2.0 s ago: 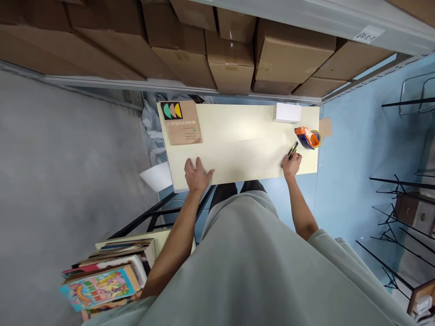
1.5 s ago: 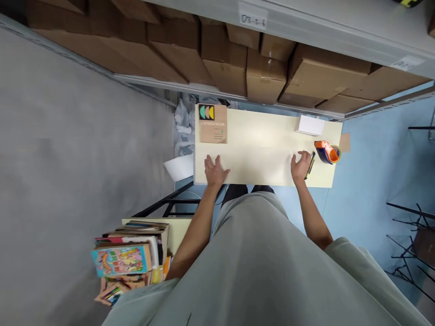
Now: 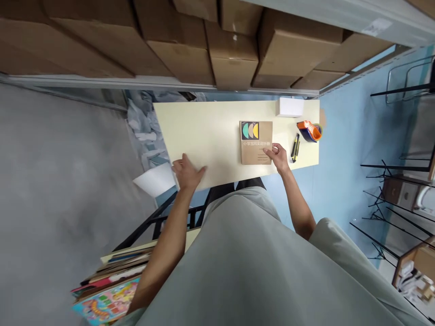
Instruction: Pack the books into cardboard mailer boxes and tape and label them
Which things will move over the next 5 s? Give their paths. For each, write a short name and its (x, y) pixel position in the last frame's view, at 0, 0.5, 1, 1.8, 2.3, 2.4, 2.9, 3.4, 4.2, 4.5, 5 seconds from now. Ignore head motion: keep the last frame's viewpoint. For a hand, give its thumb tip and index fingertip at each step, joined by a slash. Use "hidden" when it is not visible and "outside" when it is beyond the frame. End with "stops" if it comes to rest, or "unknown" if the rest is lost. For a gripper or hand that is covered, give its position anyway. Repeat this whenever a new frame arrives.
brown book with colorful logo: (256, 142) (277, 149) (276, 149) (276, 150) (256, 156) (255, 156) (254, 154) (251, 157) (227, 160) (230, 164) (246, 159)
translucent white wrapping sheet: (224, 160) (224, 160) (224, 160) (265, 153) (254, 156) (254, 155) (252, 154) (249, 157) (229, 159) (231, 163) (245, 159)
left hand: (207, 168)/(184, 155) (256, 170)/(252, 157) (267, 172)/(261, 157) (273, 162)/(268, 154) (253, 159)/(250, 161) (249, 159)/(248, 162) (244, 158)/(243, 156) (240, 160)/(241, 156) (216, 168)/(217, 166) (218, 171)/(219, 165) (238, 165)/(238, 159)
right hand: (264, 148)/(271, 148) (283, 154)/(287, 152) (284, 153)/(285, 148) (280, 152)/(284, 152) (264, 157)/(263, 154) (267, 153)/(266, 150) (262, 154)/(266, 152) (256, 160)/(259, 156) (221, 168)/(225, 163) (237, 164)/(243, 164) (250, 160)/(256, 162)

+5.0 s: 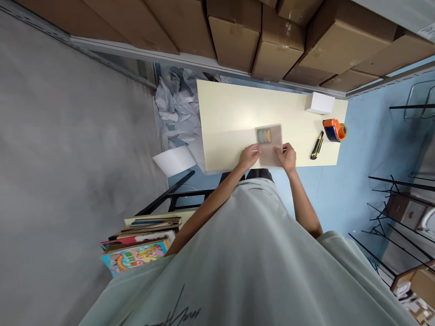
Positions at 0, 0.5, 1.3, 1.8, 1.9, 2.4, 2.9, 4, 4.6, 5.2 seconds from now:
brown book with colorful logo: (270, 146) (250, 143) (244, 148) (265, 147) (260, 146) (240, 147) (243, 149) (271, 143) stops
translucent white wrapping sheet: (270, 146) (250, 143) (244, 149) (265, 147) (260, 146) (240, 147) (243, 149) (271, 143) stops
black and yellow utility knife: (317, 145) (317, 145) (317, 145) (317, 145) (317, 145) (317, 145) (317, 145) (306, 141) (258, 136) (256, 137)
left hand: (260, 152)/(260, 146) (241, 147)/(244, 147) (234, 152)/(234, 150) (258, 151)/(259, 150) unknown
right hand: (275, 147)/(280, 150) (242, 153)/(247, 150) (249, 150)/(258, 150) (267, 149)/(276, 149) (260, 150)/(267, 150) (235, 156)/(239, 152) (309, 149)/(309, 148) (299, 146)/(302, 144) (256, 142)/(257, 139) (256, 144)/(257, 142)

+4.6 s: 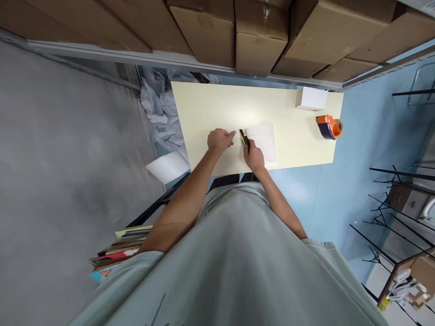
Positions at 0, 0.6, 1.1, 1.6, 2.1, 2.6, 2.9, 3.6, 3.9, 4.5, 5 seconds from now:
brown book with colorful logo: (262, 145) (262, 145) (262, 145) (262, 145) (262, 145) (262, 145) (262, 145) (262, 144) (273, 139) (284, 146) (276, 144)
translucent white wrapping sheet: (262, 145) (262, 145) (262, 145) (262, 145) (262, 145) (262, 145) (262, 145) (262, 144) (273, 139) (284, 146) (276, 144)
black and yellow utility knife: (245, 139) (243, 142) (245, 149) (249, 167) (259, 179) (296, 151) (303, 143) stops
left hand: (234, 132)/(232, 143) (237, 132)/(232, 141) (236, 132)/(232, 141) (236, 132)/(232, 141) (236, 133)/(232, 142) (239, 162)/(239, 156) (243, 158)/(242, 152) (250, 150)/(250, 151) (257, 145)/(251, 148) (280, 165)/(265, 139) (276, 170)/(258, 137)
right hand: (244, 146)/(246, 142) (244, 148)/(245, 146) (245, 156)/(247, 153) (250, 175)/(251, 171) (261, 184)/(261, 183) (296, 152)/(294, 152) (303, 146)/(303, 142) (272, 144)/(276, 142) (287, 139)/(290, 136) (305, 150)/(309, 143) (298, 150)/(301, 141)

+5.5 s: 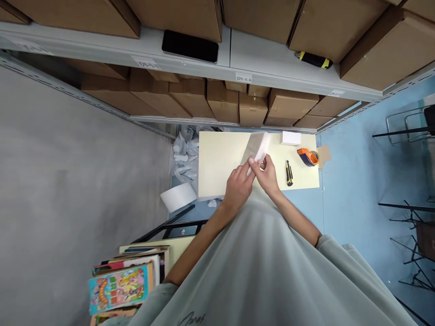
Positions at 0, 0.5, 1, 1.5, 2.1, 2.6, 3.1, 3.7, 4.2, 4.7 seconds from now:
brown book with colorful logo: (256, 151) (252, 161) (258, 162) (255, 165) (239, 167) (222, 167) (212, 149) stops
translucent white wrapping sheet: (256, 151) (252, 161) (258, 162) (255, 165) (239, 167) (222, 167) (212, 149) stops
left hand: (250, 175)/(260, 164) (231, 159)/(231, 159) (230, 160)/(231, 162) (245, 170)/(244, 165) (234, 176)/(229, 172) (209, 171)/(204, 166) (200, 153)/(199, 150) (211, 160)/(209, 156) (253, 190)/(249, 185) (238, 236)/(220, 240)
right hand: (249, 160)/(254, 157) (266, 158)/(262, 160) (272, 158)/(265, 159) (268, 159)/(264, 157) (248, 168)/(250, 160) (224, 165)/(231, 162) (216, 147)/(222, 147) (231, 154)/(233, 152) (225, 176)/(225, 177) (191, 235)/(196, 233)

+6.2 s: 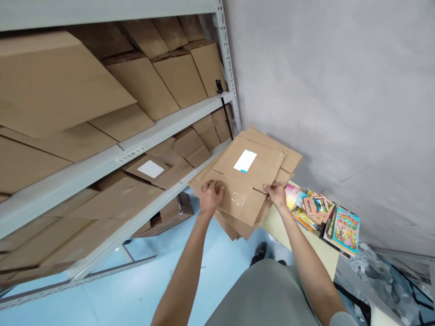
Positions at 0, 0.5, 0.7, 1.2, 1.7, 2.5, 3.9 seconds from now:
cardboard mailer box with white label: (245, 177) (292, 197) (358, 237) outside hidden outside hidden
left hand: (221, 188)/(219, 183) (237, 180)/(234, 177) (295, 190)/(287, 188) outside outside outside outside
right hand: (264, 185)/(269, 189) (317, 212)/(319, 214) (378, 270)/(368, 269) outside unknown

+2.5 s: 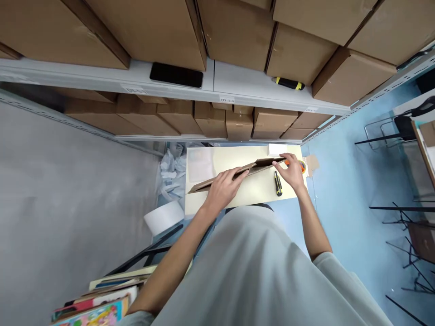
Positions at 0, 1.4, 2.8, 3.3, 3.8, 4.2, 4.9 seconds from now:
cardboard mailer box with white label: (238, 174) (257, 169) (249, 174) (252, 173) (252, 172) (251, 171) (248, 166)
left hand: (238, 180)/(246, 173) (220, 182)/(220, 171) (231, 187)/(230, 178) (231, 195)/(206, 167) (229, 187)/(207, 161) (224, 179)/(222, 165) (228, 162)/(223, 159)
right hand: (273, 161)/(278, 156) (281, 165)/(281, 166) (266, 154)/(267, 152) (272, 178)/(279, 157) (278, 170)/(280, 157) (272, 175)/(276, 159) (268, 158)/(267, 159)

